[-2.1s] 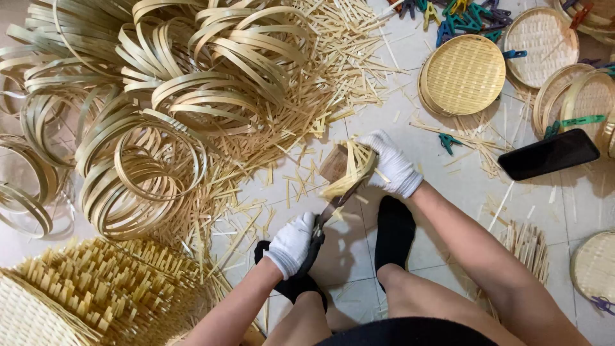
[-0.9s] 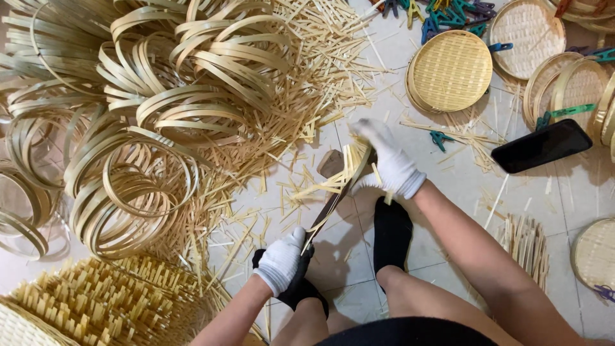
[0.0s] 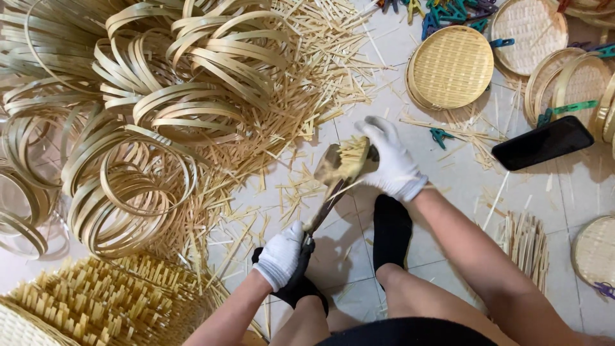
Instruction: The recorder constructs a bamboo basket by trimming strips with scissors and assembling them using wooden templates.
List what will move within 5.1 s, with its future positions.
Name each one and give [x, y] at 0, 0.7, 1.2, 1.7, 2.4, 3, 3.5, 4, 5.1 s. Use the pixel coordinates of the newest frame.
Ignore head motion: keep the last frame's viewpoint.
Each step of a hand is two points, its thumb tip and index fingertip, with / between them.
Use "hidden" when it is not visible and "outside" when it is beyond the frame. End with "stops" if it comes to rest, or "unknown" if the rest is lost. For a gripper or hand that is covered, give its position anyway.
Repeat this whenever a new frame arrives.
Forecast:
black-handled scissors: [312, 229] [316, 230] [321, 228] [320, 229] [321, 236] [323, 233] [324, 229] [327, 229] [291, 242]
round wooden template with block handle: [333, 165] [341, 163] [343, 165] [342, 165] [340, 172] [338, 173] [335, 175] [333, 179] [345, 179]
round woven bamboo tray: [356, 161] [360, 167] [361, 171] [364, 172] [360, 175] [355, 180] [351, 182] [350, 183] [365, 186]
left hand: [310, 242]/[302, 234] [312, 248]/[302, 241] [315, 243]/[308, 234] [315, 247]/[304, 239] [306, 256]/[303, 251] [310, 254]/[304, 248] [309, 250]/[307, 247] [309, 252]/[307, 241] [280, 266]/[271, 259]
right hand: [352, 186]/[355, 131] [359, 188]/[359, 135] [357, 191]/[365, 135] [357, 187]/[361, 158] [356, 193]/[358, 161] [351, 196]/[353, 168] [347, 201]/[351, 159] [347, 202]/[349, 164] [358, 189]/[363, 164]

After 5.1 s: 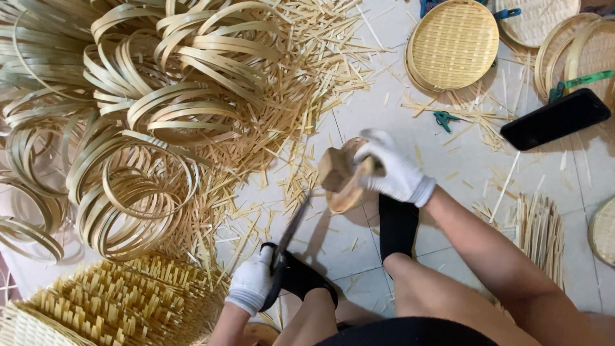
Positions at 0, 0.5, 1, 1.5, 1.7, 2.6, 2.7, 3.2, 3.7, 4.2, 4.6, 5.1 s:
black-handled scissors: [283, 245] [244, 204] [233, 205] stops
round wooden template with block handle: [342, 173] [353, 166] [326, 200] [329, 207] [329, 209] [321, 201] [289, 192] [217, 226] stops
round woven bamboo tray: [361, 180] [361, 203] hidden hidden hidden [335, 227] [331, 210] [321, 213] [313, 197] [320, 209] [316, 198] [323, 205]
left hand: [281, 263]/[272, 256] [244, 216]/[236, 215] [293, 182]/[300, 183] [306, 183]/[312, 185] [305, 182]/[312, 185] [333, 221]/[342, 206] [313, 205]/[299, 185] [288, 201]/[289, 196] [284, 191]/[283, 186] [299, 190]/[295, 188] [287, 181]/[284, 175] [301, 189]/[298, 187]
right hand: [355, 183]/[359, 157] [384, 152]/[376, 130] [332, 172]/[327, 168] [331, 176]/[333, 180] [333, 175]/[331, 179] [325, 172]/[326, 170] [324, 173]/[326, 171] [301, 185]/[305, 184] [323, 166]/[321, 163] [310, 180]/[312, 176] [338, 168]/[339, 163] [314, 179]/[316, 177]

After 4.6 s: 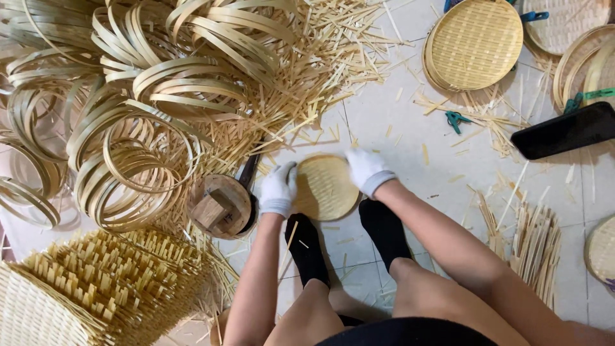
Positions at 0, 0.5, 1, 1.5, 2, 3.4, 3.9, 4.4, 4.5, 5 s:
round woven bamboo tray: [326, 187] [331, 195] [331, 198] [332, 189] [334, 177] [491, 51] stops
square woven bamboo mat: [34, 309] [34, 309] [34, 309] [34, 309] [34, 309] [48, 330] [49, 333] [61, 326] [59, 331] outside
left hand: [294, 166]/[292, 160] [307, 176]/[305, 173] [304, 177]/[301, 173] [301, 173]/[302, 169] [301, 178]/[295, 174] [77, 307]/[57, 301] outside outside outside outside
right hand: [347, 158]/[348, 153] [322, 166]/[324, 165] [336, 168]/[341, 165] [331, 160]/[333, 156] [356, 153]/[357, 143] [460, 119]/[461, 117] unknown

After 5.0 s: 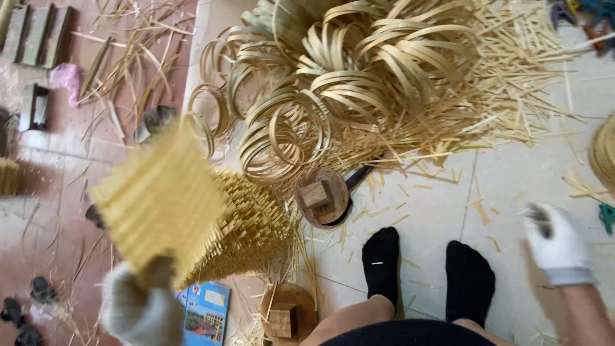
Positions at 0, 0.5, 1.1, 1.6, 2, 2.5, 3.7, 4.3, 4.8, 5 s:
round wooden template with block handle: [322, 196] [322, 196] [338, 193] [427, 231] [433, 225] stops
square woven bamboo mat: [160, 204] [426, 215] [427, 231] [422, 225] [426, 223] [426, 221] [425, 221] [425, 221] [432, 215] [436, 217]
left hand: [166, 258]/[159, 259] [378, 216]/[378, 209] [347, 210]/[336, 173] [425, 244]/[424, 205] [430, 240]/[430, 205] [430, 241]/[427, 205] [431, 241]/[427, 205] [432, 241]/[427, 203] [429, 237]/[426, 201] [433, 240]/[430, 203]
right hand: [525, 224]/[530, 210] [467, 232]/[459, 216] [459, 241]/[456, 233] [467, 236]/[465, 235] [463, 236]/[463, 235] [463, 234]/[466, 233] [463, 234]/[467, 233] [464, 233]/[467, 232] [466, 219]/[452, 216] [449, 228]/[442, 218]

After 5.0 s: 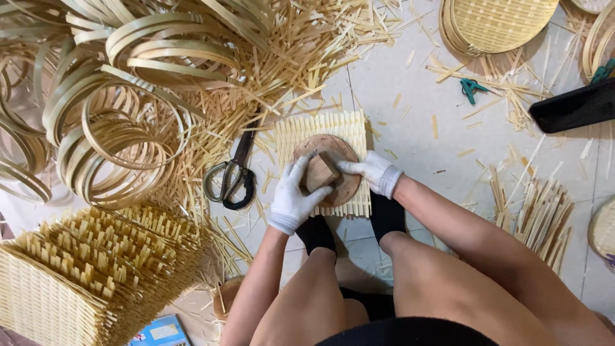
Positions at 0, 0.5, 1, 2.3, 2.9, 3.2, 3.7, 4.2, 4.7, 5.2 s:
round wooden template with block handle: [326, 169] [344, 191] [359, 169] [367, 161] [368, 158] [371, 155] [361, 155] [361, 157] [355, 159] [344, 187]
square woven bamboo mat: [323, 164] [335, 181] [353, 161] [363, 152] [365, 150] [371, 147] [363, 147] [362, 148] [357, 146] [339, 174]
bunch of thin bamboo strips: hidden hidden hidden hidden [298, 145] [265, 173] [283, 158] [248, 159] [239, 189] [243, 178]
left hand: [328, 191]/[310, 155] [260, 157]/[261, 141] [304, 208]/[299, 208] [310, 203]/[306, 191] [307, 202]/[310, 200] [270, 205]/[274, 205] [307, 194]/[307, 194] [259, 188]/[256, 189] [259, 224]/[260, 222] [253, 206]/[250, 204]
right hand: [341, 165]/[333, 155] [367, 179]/[351, 156] [387, 162]/[374, 148] [397, 153]/[384, 138] [400, 151]/[387, 138] [402, 151]/[388, 138] [390, 150]/[379, 134] [390, 152]/[378, 134] [385, 155]/[374, 135] [367, 177]/[354, 160]

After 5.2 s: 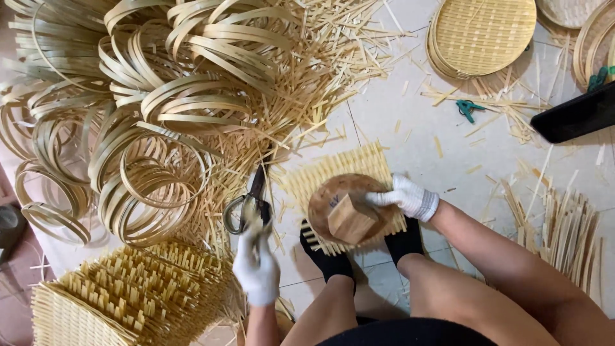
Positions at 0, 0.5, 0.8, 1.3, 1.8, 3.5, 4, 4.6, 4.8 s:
round wooden template with block handle: [350, 210] [357, 217] [357, 211] [357, 211] [363, 209] hidden hidden hidden hidden
square woven bamboo mat: [344, 198] [350, 203] [355, 198] [358, 197] [359, 199] [324, 213] [341, 175] [345, 179] [342, 175]
bunch of thin bamboo strips: [253, 207] [295, 159] [308, 155] [289, 149] [390, 100] stops
left hand: [266, 233]/[263, 230] [280, 198]/[280, 186] [285, 197]/[285, 186] [308, 192]/[291, 179] [291, 190]/[294, 174] [317, 240]/[300, 231] [261, 310]/[257, 295] [334, 196]/[341, 175] [333, 194]/[338, 173]
right hand: [371, 199]/[358, 184] [376, 203]/[360, 184] [373, 201]/[361, 187] [369, 200]/[361, 188] [377, 196]/[364, 185] [365, 217]/[335, 205] [368, 180]/[349, 190] [372, 195]/[354, 187] [367, 188]/[354, 177]

